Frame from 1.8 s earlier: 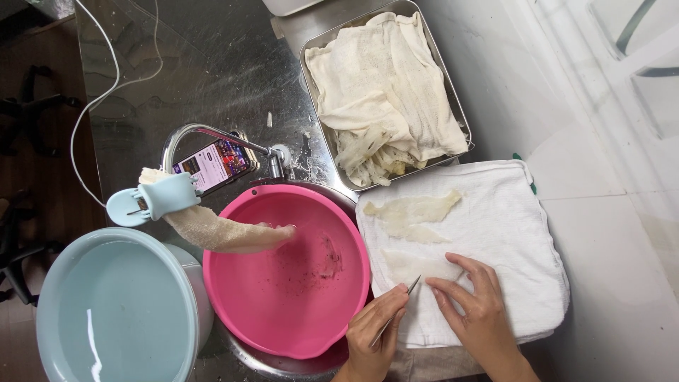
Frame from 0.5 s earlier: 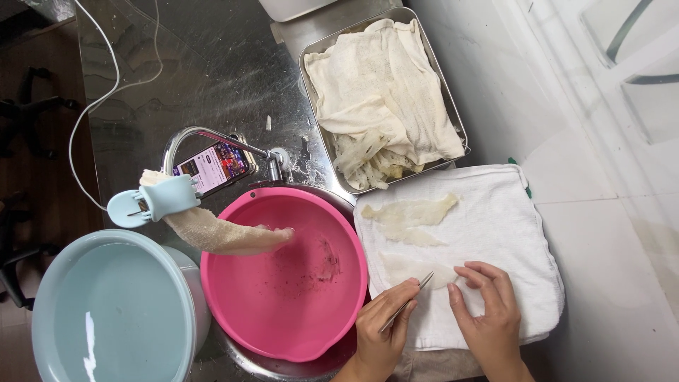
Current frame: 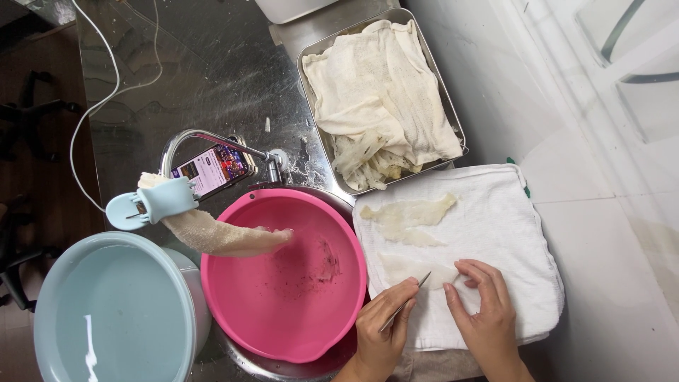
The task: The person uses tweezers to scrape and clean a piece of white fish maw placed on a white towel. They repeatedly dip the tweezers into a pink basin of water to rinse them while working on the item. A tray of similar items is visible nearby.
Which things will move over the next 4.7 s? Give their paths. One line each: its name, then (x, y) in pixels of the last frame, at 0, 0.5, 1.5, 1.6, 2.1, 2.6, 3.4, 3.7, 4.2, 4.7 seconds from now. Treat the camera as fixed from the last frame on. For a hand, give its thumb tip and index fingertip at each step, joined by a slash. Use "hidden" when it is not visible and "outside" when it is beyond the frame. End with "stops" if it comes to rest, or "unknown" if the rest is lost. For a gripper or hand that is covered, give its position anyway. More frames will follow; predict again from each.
metal tweezers: (405, 301) (386, 312) (392, 304) (391, 304) stops
left hand: (412, 299)/(417, 287) (395, 310)/(396, 296) (399, 302)/(402, 288) (398, 302)/(401, 289) stops
right hand: (448, 285)/(456, 265) (445, 287)/(453, 264) (437, 287)/(433, 276) stops

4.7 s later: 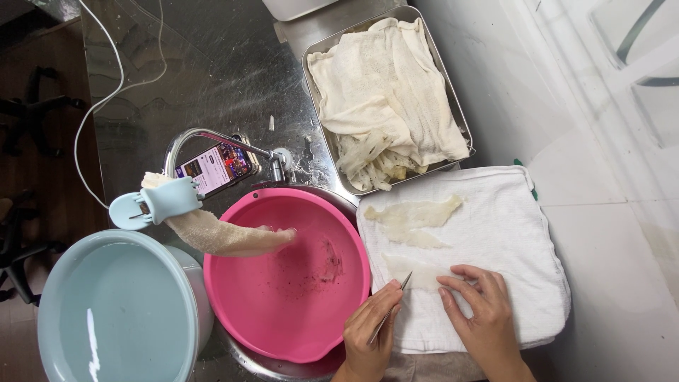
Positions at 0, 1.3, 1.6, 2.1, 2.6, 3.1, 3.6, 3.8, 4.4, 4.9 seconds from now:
metal tweezers: (390, 307) (394, 308) (394, 309) (395, 308) (394, 308) (324, 330) (403, 308) (391, 325) (383, 306) (374, 320)
left hand: (398, 305)/(400, 292) (402, 306)/(405, 292) (399, 307)/(404, 297) (403, 305)/(406, 292) (401, 306)/(402, 293) (338, 317)/(335, 303) (409, 308)/(412, 293) (400, 319)/(400, 307) (390, 304)/(391, 291) (383, 316)/(385, 305)
right hand: (442, 291)/(439, 279) (442, 290)/(440, 277) (442, 290)/(440, 278) (444, 289)/(444, 271) (444, 289)/(445, 269) (453, 288)/(453, 266) (458, 288)/(456, 264) (448, 290)/(453, 265) stops

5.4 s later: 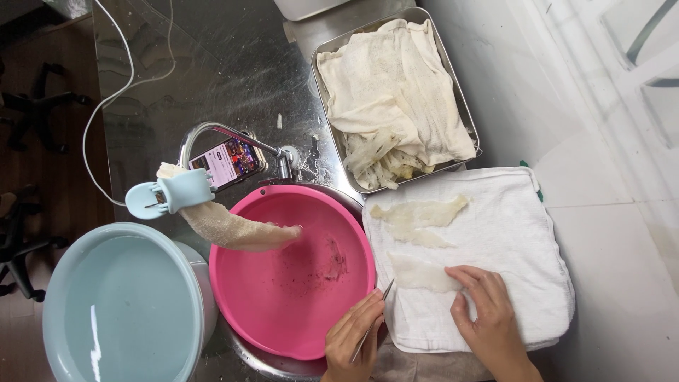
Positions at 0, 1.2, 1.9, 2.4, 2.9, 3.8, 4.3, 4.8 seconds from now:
metal tweezers: (372, 319) (297, 322) (294, 325) (379, 284) (395, 266) (394, 261) stops
flat white fish maw piece: (426, 274) (478, 288) (398, 260) (417, 265) (424, 260) stops
left hand: (381, 317)/(383, 304) (304, 319)/(304, 308) (300, 321)/(302, 305) (386, 286)/(389, 271) (401, 267)/(405, 252) (401, 260)/(405, 248) (407, 259)/(411, 246) (406, 257)/(409, 246)
right hand: (461, 295)/(447, 270) (492, 285)/(479, 285) (393, 259)/(390, 253) (434, 268)/(426, 252) (438, 261)/(429, 248) (442, 257)/(435, 243) stops

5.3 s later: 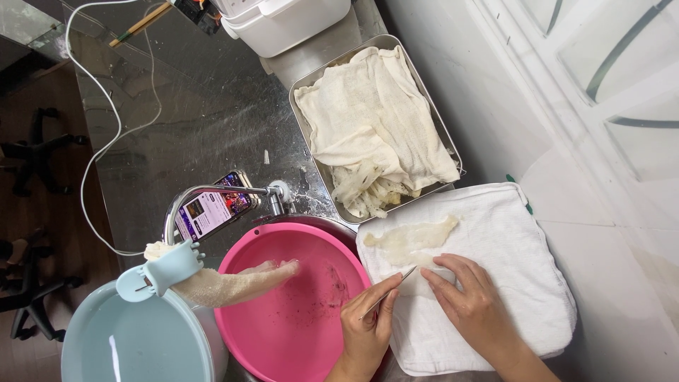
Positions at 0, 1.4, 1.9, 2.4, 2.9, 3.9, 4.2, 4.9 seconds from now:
metal tweezers: (388, 292) (389, 292) (389, 292) (391, 292) (392, 292) (399, 293) (397, 294) (363, 312)
left hand: (395, 290)/(398, 278) (396, 289)/(397, 276) (395, 290)/(398, 277) (398, 290)/(400, 277) (398, 292)/(401, 280) (405, 290)/(408, 279) (401, 292)/(406, 281) (374, 310)/(373, 295)

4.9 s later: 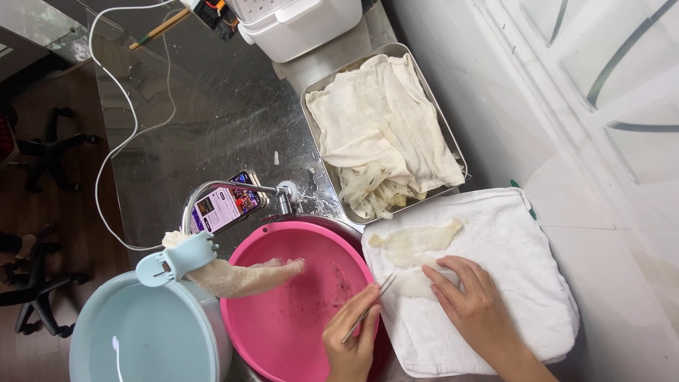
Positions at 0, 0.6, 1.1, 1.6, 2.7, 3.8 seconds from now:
metal tweezers: (368, 308) (394, 293) (341, 323) (292, 364) (252, 371) (255, 363)
flat white fish maw piece: (418, 282) (421, 282) (414, 285) (399, 293) stops
left hand: (378, 307)/(378, 292) (401, 291)/(405, 280) (350, 317)/(352, 304) (297, 367)/(294, 354) (261, 365)/(260, 355) (261, 359)/(265, 350)
right hand: (436, 284)/(426, 266) (436, 285)/(426, 265) (432, 291)/(424, 272) (378, 201)/(353, 188) (312, 325)/(316, 308) (311, 329)/(309, 316)

